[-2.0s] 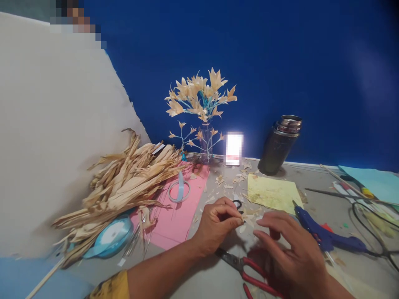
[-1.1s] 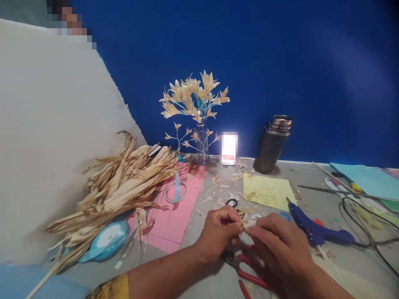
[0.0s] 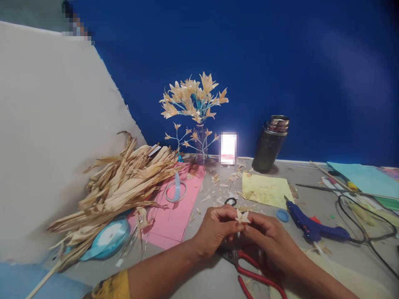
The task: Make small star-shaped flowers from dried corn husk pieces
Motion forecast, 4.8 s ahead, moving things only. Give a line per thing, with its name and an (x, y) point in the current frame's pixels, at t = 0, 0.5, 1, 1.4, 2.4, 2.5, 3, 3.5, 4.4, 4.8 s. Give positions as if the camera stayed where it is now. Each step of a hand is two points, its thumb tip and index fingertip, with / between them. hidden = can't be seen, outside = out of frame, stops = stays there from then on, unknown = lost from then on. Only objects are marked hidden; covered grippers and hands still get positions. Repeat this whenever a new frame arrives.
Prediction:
small star-shaped corn husk flower: (243, 217) (247, 208) (237, 213) (219, 192) (254, 199) (256, 194) (253, 190) (255, 188) (251, 200) (249, 201)
small star-shaped corn husk flower: (235, 175) (235, 175) (235, 175) (235, 175) (235, 175) (235, 175) (238, 164) (239, 151) (244, 192) (244, 193)
left hand: (248, 228)/(241, 227) (242, 216)/(238, 220) (244, 221)/(236, 223) (226, 197)/(222, 204) (235, 209)/(231, 214) (228, 197)/(235, 198) (237, 166)/(236, 169) (243, 155)/(237, 161) (253, 203)/(243, 205) (252, 206)/(242, 208)
right hand: (241, 226)/(242, 237) (244, 218)/(248, 227) (240, 232)/(242, 237) (242, 224)/(242, 233) (250, 207)/(253, 220) (252, 203)/(256, 217) (252, 203)/(257, 216) (252, 200)/(258, 214) (246, 210)/(247, 223) (245, 212)/(245, 222)

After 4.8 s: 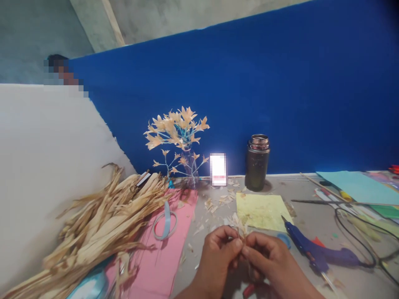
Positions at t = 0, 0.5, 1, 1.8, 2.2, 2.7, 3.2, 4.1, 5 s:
small star-shaped corn husk flower: (243, 232) (242, 235) (245, 237) (244, 236) (243, 233) (246, 235) (247, 237) (243, 243) (240, 243)
small star-shaped corn husk flower: (236, 223) (229, 225) (234, 229) (237, 231) (235, 228) (236, 229) (225, 225) (211, 211) (211, 211)
left hand: (245, 240)/(237, 242) (239, 236)/(231, 241) (241, 241)/(235, 241) (245, 245)/(236, 247) (241, 239)/(234, 242) (243, 243)/(239, 245) (240, 244)/(241, 251) (241, 240)/(234, 240) (235, 237)/(233, 240)
right hand: (238, 247)/(242, 260) (237, 255)/(237, 271) (240, 257)/(240, 271) (242, 259)/(241, 267) (240, 257)/(238, 266) (240, 254)/(244, 263) (237, 251)/(242, 261) (244, 250)/(245, 262) (244, 252)/(245, 266)

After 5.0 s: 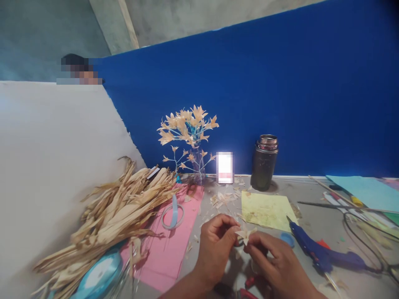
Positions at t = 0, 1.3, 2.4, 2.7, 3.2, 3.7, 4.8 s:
small star-shaped corn husk flower: (244, 235) (242, 235) (247, 235) (249, 231) (242, 244) (247, 229) (245, 235)
small star-shaped corn husk flower: (222, 199) (222, 199) (222, 199) (222, 199) (195, 198) (215, 220) (245, 231)
left hand: (241, 228)/(238, 231) (234, 221)/(234, 225) (244, 234)/(243, 239) (242, 232)/(243, 238) (199, 213)/(201, 217) (212, 224)/(213, 229) (248, 236)/(240, 245)
right hand: (249, 244)/(248, 256) (250, 244)/(250, 256) (249, 240)/(251, 251) (248, 237)/(250, 249) (247, 246)/(249, 260) (248, 238)/(253, 251) (257, 245)/(255, 252)

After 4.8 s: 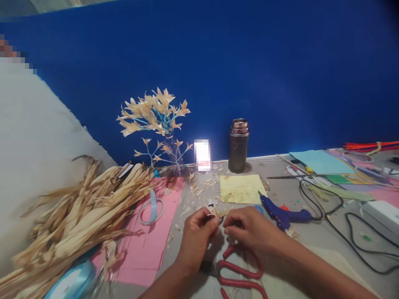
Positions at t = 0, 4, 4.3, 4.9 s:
small star-shaped corn husk flower: (220, 216) (187, 196) (189, 196) (207, 210)
left hand: (222, 216)/(216, 225) (192, 201)/(193, 204) (193, 202)/(195, 205) (210, 214)/(214, 218)

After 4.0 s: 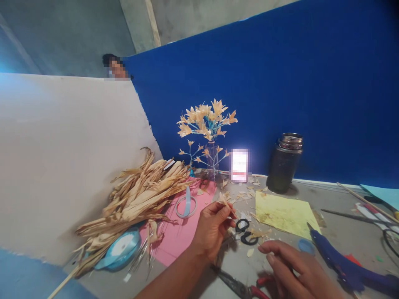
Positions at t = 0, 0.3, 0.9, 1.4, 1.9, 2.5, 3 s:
small star-shaped corn husk flower: (227, 200) (229, 201) (246, 221) (245, 220) (246, 223) (247, 224) (259, 246)
left hand: (233, 207)/(232, 210) (234, 208)/(233, 212) (251, 226)/(253, 232) (252, 226)/(252, 233) (252, 227)/(254, 235) (253, 227)/(256, 238) (261, 250)/(267, 256)

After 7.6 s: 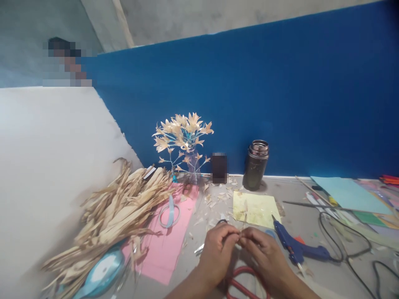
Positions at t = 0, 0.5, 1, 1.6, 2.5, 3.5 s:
small star-shaped corn husk flower: (245, 208) (248, 192) (240, 199) (241, 197) (221, 217) (221, 218)
left hand: (238, 236)/(243, 241) (239, 237)/(237, 248) (234, 236)/(237, 251) (242, 238)/(243, 245) (226, 226)/(228, 231) (226, 225)/(229, 234)
right hand: (241, 237)/(240, 246) (243, 234)/(244, 241) (238, 243)/(241, 250) (239, 242)/(243, 250) (231, 265)/(236, 268) (232, 264)/(239, 265)

